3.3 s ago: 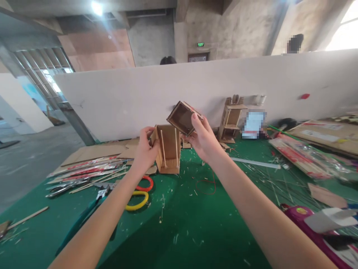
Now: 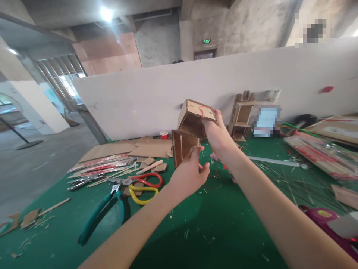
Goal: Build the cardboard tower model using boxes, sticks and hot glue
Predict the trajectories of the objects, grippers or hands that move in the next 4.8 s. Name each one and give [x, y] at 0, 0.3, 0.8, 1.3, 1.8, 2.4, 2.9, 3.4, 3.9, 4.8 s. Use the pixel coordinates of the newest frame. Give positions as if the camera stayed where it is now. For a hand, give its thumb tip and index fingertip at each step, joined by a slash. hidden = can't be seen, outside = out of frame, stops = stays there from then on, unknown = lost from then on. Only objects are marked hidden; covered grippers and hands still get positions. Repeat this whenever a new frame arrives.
small open cardboard box with red string: [196, 119] [197, 120] [200, 119] [205, 113] [203, 115] [197, 123] [197, 124] [199, 124] [195, 129] [196, 129]
left hand: [207, 164]/[205, 149] [206, 164]/[205, 150] [204, 161]/[202, 147] [199, 154]/[201, 150] [201, 156]/[203, 154] [201, 156]/[205, 153] [201, 155]/[205, 154] [200, 156]/[206, 154] [200, 155]/[205, 153] [194, 164]/[193, 145]
right hand: [200, 112]/[203, 110] [200, 113]/[204, 110] [202, 112]/[201, 108] [213, 108]/[206, 107] [208, 108]/[201, 108] [200, 116]/[198, 113] [201, 120]/[197, 113] [203, 117]/[197, 113] [200, 123]/[194, 117] [200, 126]/[204, 118]

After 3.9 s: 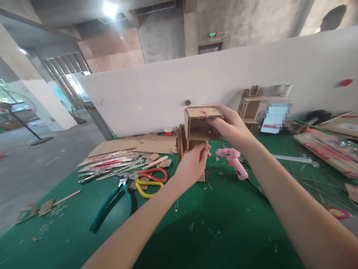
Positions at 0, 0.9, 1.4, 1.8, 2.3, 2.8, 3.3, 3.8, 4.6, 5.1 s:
cardboard tower frame with two upright sticks: [191, 149] [190, 147] [192, 149] [193, 151] [194, 152] [193, 152] [193, 153] [193, 155] [191, 160] [196, 155]
left hand: [206, 151]/[211, 149] [200, 159]/[200, 140] [201, 153]/[194, 142] [199, 151]/[193, 141] [198, 149]/[194, 141] [197, 149]/[194, 142] [189, 144]/[191, 141] [187, 142]/[184, 138] [185, 139]/[181, 137] [189, 138]/[182, 139]
right hand: [207, 117]/[201, 111] [207, 120]/[211, 113] [206, 121]/[210, 113] [203, 124]/[204, 113] [201, 120]/[204, 114] [201, 118]/[203, 115] [204, 124]/[202, 115] [203, 118]/[204, 117] [204, 117]/[203, 116] [211, 123]/[205, 113]

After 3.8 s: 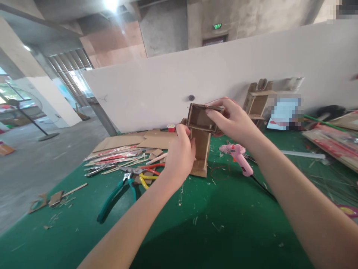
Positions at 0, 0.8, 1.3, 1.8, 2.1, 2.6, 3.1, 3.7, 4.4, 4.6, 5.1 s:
small open cardboard box with red string: [204, 118] [206, 115] [207, 117] [206, 121] [206, 122] [206, 127] [206, 131] [203, 132] [202, 132] [200, 132] [201, 129]
cardboard tower frame with two upright sticks: [197, 149] [196, 155] [200, 150] [200, 150] [199, 150] [200, 152] [199, 153] [198, 153] [197, 153] [196, 153] [197, 165]
left hand: [192, 137]/[189, 133] [190, 133]/[186, 131] [193, 133]/[186, 133] [193, 136]/[188, 133] [191, 137]/[188, 122] [193, 143]/[186, 117] [193, 145]/[186, 119] [191, 144]/[189, 119] [191, 145]/[194, 120] [190, 143]/[192, 119] [189, 142]/[188, 113]
right hand: [208, 112]/[209, 111] [210, 110]/[208, 110] [217, 117]/[211, 107] [214, 120]/[211, 110] [211, 121]/[211, 112] [208, 128]/[209, 117] [208, 133]/[206, 117] [209, 133]/[202, 122] [210, 132]/[204, 120] [211, 124]/[206, 119] [213, 112]/[203, 120]

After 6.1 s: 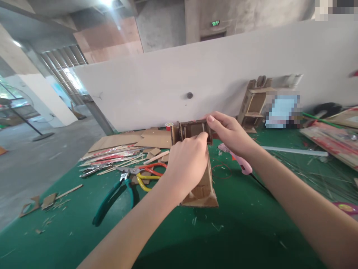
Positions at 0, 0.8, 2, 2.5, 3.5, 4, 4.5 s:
cardboard tower frame with two upright sticks: [200, 170] [194, 165] [191, 148] stops
left hand: [204, 147]/[206, 143] [174, 124]/[175, 115] [186, 143]/[185, 140] [185, 143]/[183, 140] [186, 143]/[183, 137] [186, 143]/[182, 136] [182, 130]/[175, 117]
right hand: [208, 117]/[202, 125] [209, 118]/[203, 125] [195, 130]/[191, 121] [194, 129]/[189, 120] [191, 130]/[186, 119] [189, 128]/[185, 119] [191, 130]/[183, 121]

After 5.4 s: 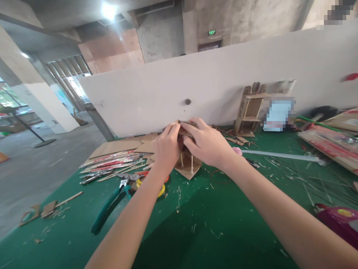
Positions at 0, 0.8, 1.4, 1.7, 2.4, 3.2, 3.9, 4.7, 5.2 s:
left hand: [180, 134]/[182, 125] [178, 133]/[182, 125] [177, 134]/[179, 127] [176, 133]/[178, 127] [174, 135]/[181, 127] [172, 136]/[182, 128] [172, 135]/[179, 132] [172, 135]/[179, 133] [175, 136]/[178, 132]

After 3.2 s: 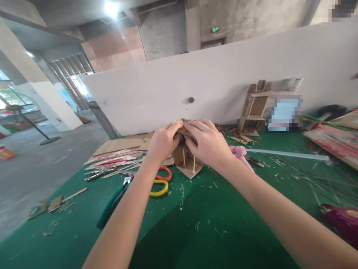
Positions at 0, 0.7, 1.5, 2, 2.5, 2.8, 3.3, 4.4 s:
small open cardboard box with red string: [186, 135] [185, 134] [187, 136] [188, 136] [188, 137] [189, 138] [192, 148] [192, 161]
left hand: [176, 133]/[186, 126] [176, 132]/[183, 129] [176, 132]/[183, 131] [179, 133]/[182, 130] [180, 134]/[182, 126] [181, 139]/[183, 126] [194, 141]/[188, 124] [198, 160]/[191, 153]
right hand: [189, 136]/[182, 127] [188, 135]/[182, 129] [191, 137]/[180, 130] [192, 138]/[180, 130] [192, 140]/[182, 133] [189, 142]/[185, 139] [209, 140]/[184, 119] [207, 123]/[203, 124]

